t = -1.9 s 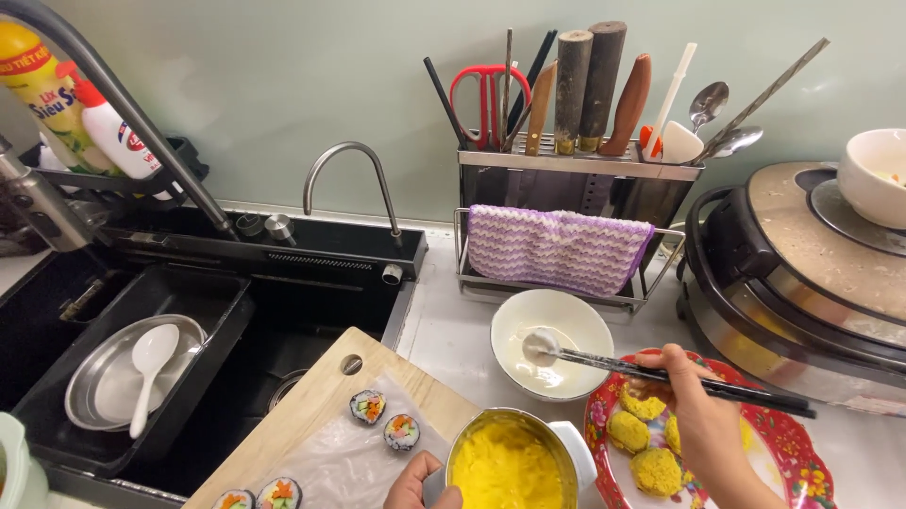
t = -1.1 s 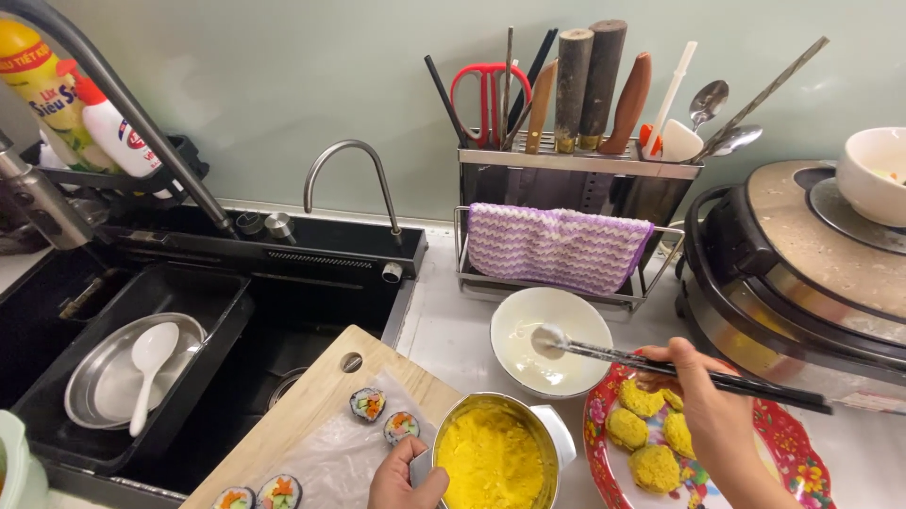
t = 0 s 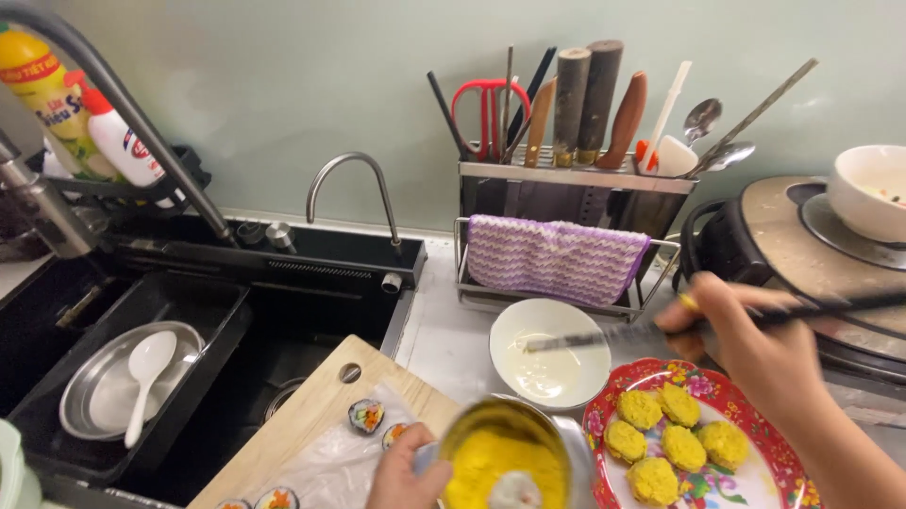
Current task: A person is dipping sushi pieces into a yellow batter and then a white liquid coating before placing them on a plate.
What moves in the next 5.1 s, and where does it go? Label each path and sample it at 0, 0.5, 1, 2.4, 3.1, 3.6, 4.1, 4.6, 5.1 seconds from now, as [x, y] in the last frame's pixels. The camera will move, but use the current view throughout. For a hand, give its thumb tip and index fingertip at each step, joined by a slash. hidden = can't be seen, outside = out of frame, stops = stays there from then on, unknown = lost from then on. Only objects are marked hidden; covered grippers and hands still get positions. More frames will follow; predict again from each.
black chopsticks: [722, 321] [561, 296] [551, 291] stops
small steel pot of yellow crumbs: [505, 461] [513, 462] [546, 492] [534, 496] [536, 503] [534, 507] [535, 508] outside outside
sushi slice: [514, 493] [519, 464] [544, 485] outside [534, 506] [520, 500] [525, 505] [524, 507] hidden
left hand: [454, 473]/[444, 466] [457, 462]/[447, 458] [484, 473]/[475, 465] [487, 479]/[475, 475] [484, 489]/[473, 488] [486, 496]/[474, 494] [487, 497]/[473, 495] [491, 498]/[477, 495] [490, 506]/[481, 503]
right hand: [688, 288]/[660, 328] [540, 296]/[567, 314] [569, 345]/[574, 360] outside outside/[502, 476] outside/[516, 472] outside/[525, 482] outside/[518, 469] outside/[532, 468]

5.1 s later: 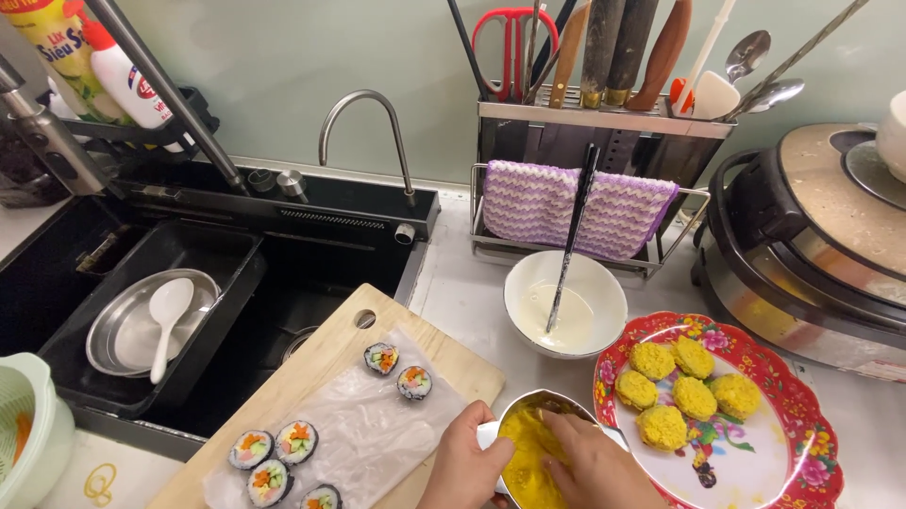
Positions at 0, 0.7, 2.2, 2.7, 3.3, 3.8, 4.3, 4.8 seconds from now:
sushi slice: hidden hidden [535, 446] [539, 441] [698, 446] [716, 454] [705, 446] [716, 441]
left hand: [506, 443]/[497, 440] [495, 451]/[486, 450] [559, 477]/[514, 403] [558, 467]/[530, 405] [567, 500]/[508, 401] [554, 476]/[507, 406] [401, 431]/[397, 423] [309, 464]/[301, 419]
right hand: [556, 458]/[544, 412] [542, 483]/[524, 429] [550, 428]/[525, 416] [562, 424]/[527, 409] [686, 446]/[673, 419] [723, 460]/[722, 427] [647, 448]/[658, 420] [568, 359]/[565, 331]

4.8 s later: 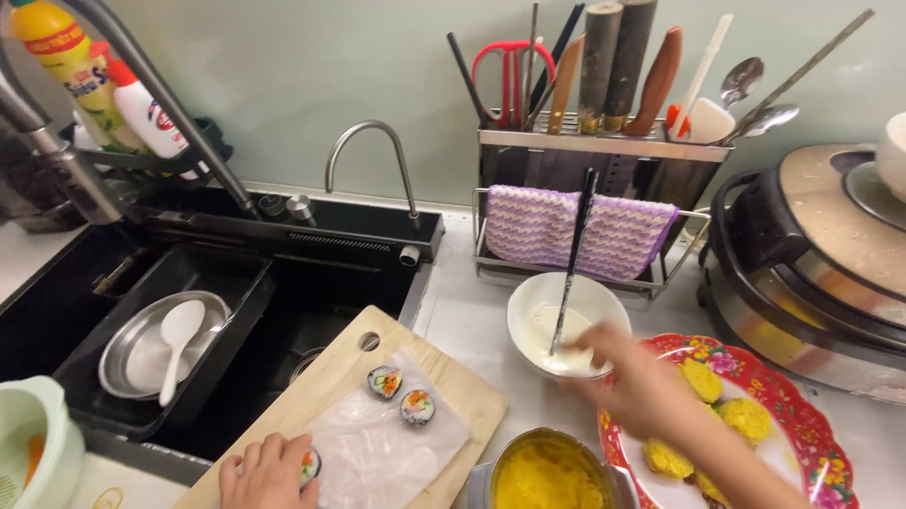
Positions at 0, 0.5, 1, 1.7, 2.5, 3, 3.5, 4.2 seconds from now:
black chopsticks: [573, 262] [578, 258] [690, 309] [661, 405] [697, 314] [683, 359] [650, 393] [648, 396]
sushi slice: [304, 464] [350, 414] [562, 326] [554, 317] [556, 337] [553, 333] [551, 324] [544, 317]
left hand: [313, 487]/[306, 441] [367, 433]/[353, 383] [550, 337]/[570, 300] [457, 423]/[456, 395] [471, 444]/[466, 418] [473, 446]/[469, 421] [475, 450]/[472, 425] [477, 453]/[475, 428]
right hand: [568, 382]/[565, 353] [560, 259]/[581, 275] [635, 317]/[644, 329] [609, 407]/[601, 369] [660, 300]/[647, 307] [635, 370]/[621, 359] [610, 401]/[598, 375] [608, 404]/[595, 368]

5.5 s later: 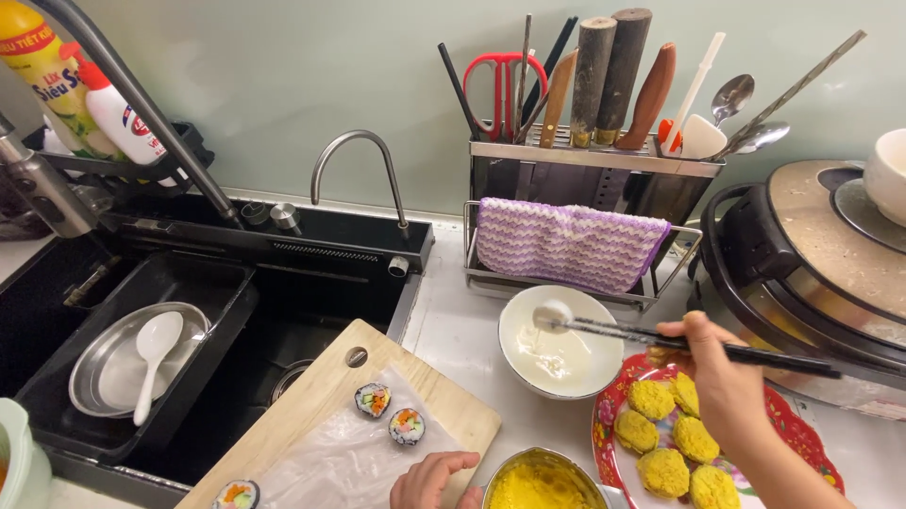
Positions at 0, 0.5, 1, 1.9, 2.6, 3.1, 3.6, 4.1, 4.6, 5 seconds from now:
black chopsticks: [694, 348] [705, 370] [724, 369] [654, 387] [699, 377] [722, 437] [769, 435] [586, 280] [566, 277] [566, 277]
small steel pot of yellow crumbs: [545, 489] [537, 481] [529, 472] [504, 460] [506, 459] [521, 448] [541, 451] [546, 465] [537, 447] [550, 462]
sushi slice: [552, 317] [562, 327] [571, 311] [533, 353] [565, 339] [526, 400] [522, 438] [557, 479] [545, 451] [570, 476]
right hand: [693, 315]/[663, 328] [705, 335]/[670, 348] [722, 335]/[683, 347] [665, 357]/[633, 372] [711, 343]/[676, 359] [684, 407]/[659, 433] [735, 425]/[699, 430] [560, 253]/[574, 292] [580, 304]/[599, 321] [576, 344]/[592, 357]

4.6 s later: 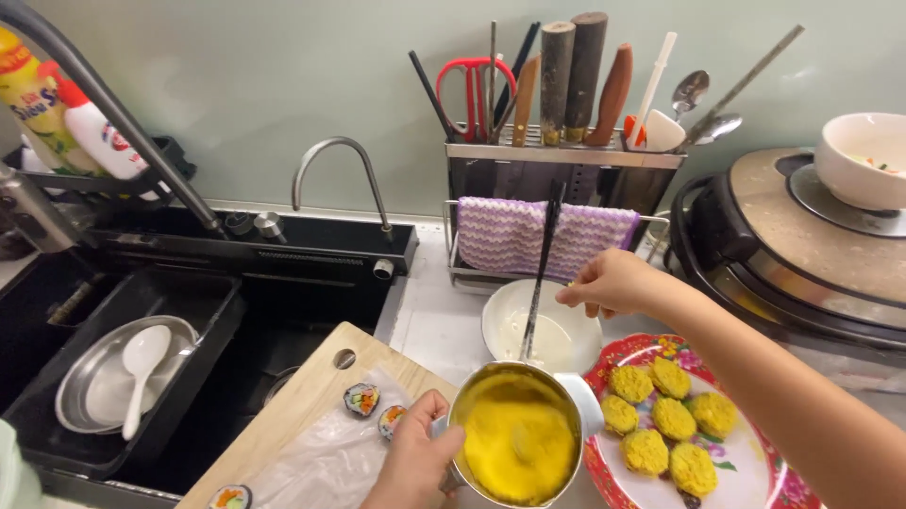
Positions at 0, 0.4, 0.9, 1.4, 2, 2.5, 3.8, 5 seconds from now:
small steel pot of yellow crumbs: [515, 434] [528, 447] [530, 473] [528, 461] [531, 474] [532, 478] [527, 494] [529, 496]
sushi slice: [527, 440] [550, 462] hidden hidden hidden hidden hidden hidden
left hand: [474, 438]/[460, 431] [478, 443]/[460, 436] [478, 456]/[463, 448] [480, 448]/[464, 441] [486, 457]/[470, 452] [485, 464]/[469, 459] [476, 489]/[459, 488] [476, 495]/[459, 494]
right hand: [554, 296]/[573, 312] [548, 333]/[564, 345] [536, 430]/[524, 430] [537, 462]/[500, 436] outside/[543, 494] [525, 504]/[503, 449] [531, 485]/[518, 452] outside/[512, 455]

